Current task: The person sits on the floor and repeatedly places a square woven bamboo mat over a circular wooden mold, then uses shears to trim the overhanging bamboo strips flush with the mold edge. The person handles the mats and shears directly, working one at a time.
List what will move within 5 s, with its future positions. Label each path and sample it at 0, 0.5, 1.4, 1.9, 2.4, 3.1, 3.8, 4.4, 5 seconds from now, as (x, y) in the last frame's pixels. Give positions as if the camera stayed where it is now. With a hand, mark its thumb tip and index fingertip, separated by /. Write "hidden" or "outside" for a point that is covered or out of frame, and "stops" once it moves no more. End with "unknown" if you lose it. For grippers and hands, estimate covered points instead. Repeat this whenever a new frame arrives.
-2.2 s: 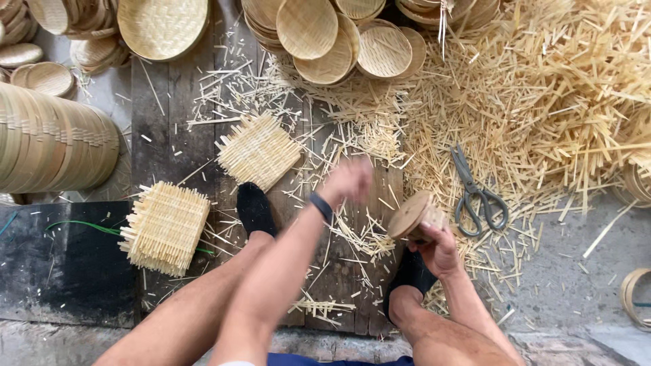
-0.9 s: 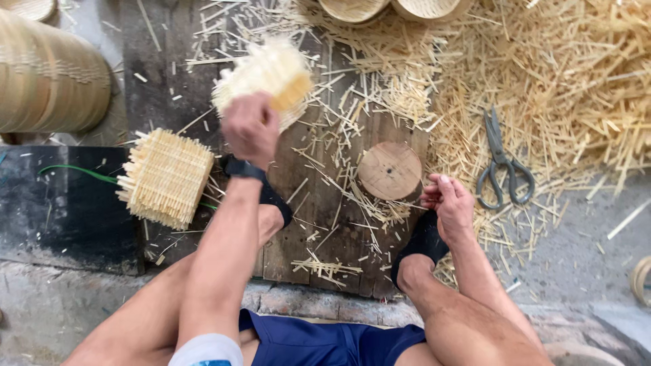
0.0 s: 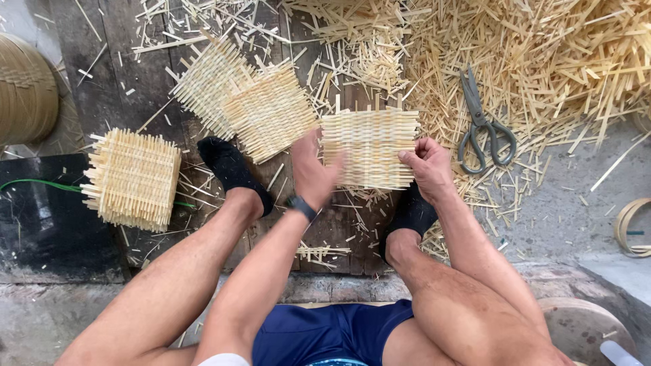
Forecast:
small bundle of bamboo rings: hidden hidden (649, 153) (556, 195) stops
single bamboo ring: hidden hidden hidden hidden hidden (589, 201) (577, 188) (403, 228) (370, 129)
orange tie string: hidden hidden outside (644, 193) (609, 173) hidden hidden hidden hidden
left hand: (344, 155)/(322, 133) (344, 150)/(340, 139) (292, 140)/(281, 128) (307, 126)/(300, 112) (290, 122)/(284, 112) (314, 118)/(308, 107) (503, 198)/(521, 184) (389, 142)/(405, 146) (301, 94)/(322, 119)
right hand: (400, 153)/(408, 149) (408, 157)/(419, 153) (589, 166)/(595, 151) (601, 220)/(620, 212) outside (573, 226)/(575, 226) (530, 208)/(531, 197) (380, 189)/(395, 185) (453, 119)/(416, 126)

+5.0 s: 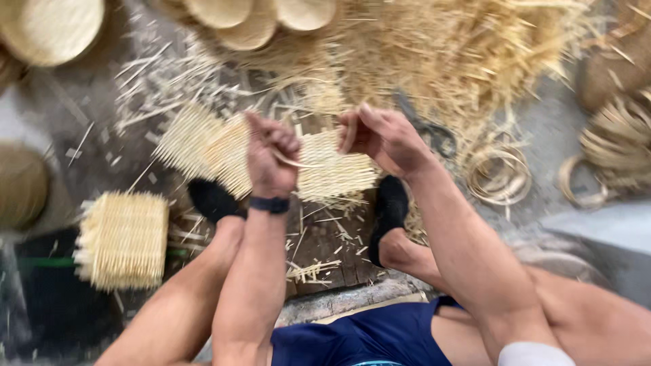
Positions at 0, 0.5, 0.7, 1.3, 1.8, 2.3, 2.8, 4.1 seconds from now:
single bamboo ring: (310, 127) (317, 167) (313, 158) (322, 163) (326, 160) (338, 156) (349, 168) (339, 163)
left hand: (248, 113)/(270, 130) (288, 129)/(278, 150) (280, 127)/(283, 144) (296, 166)/(293, 159) (302, 164)/(295, 161) (308, 158)/(307, 156) (317, 149)/(317, 149) (328, 135)/(326, 135)
right hand: (368, 101)/(345, 116) (334, 124)/(355, 150) (339, 131)/(338, 147) (346, 152)/(348, 145) (348, 147)/(352, 140) (358, 145)/(361, 141) (359, 151)/(366, 151) (342, 182)/(342, 192)

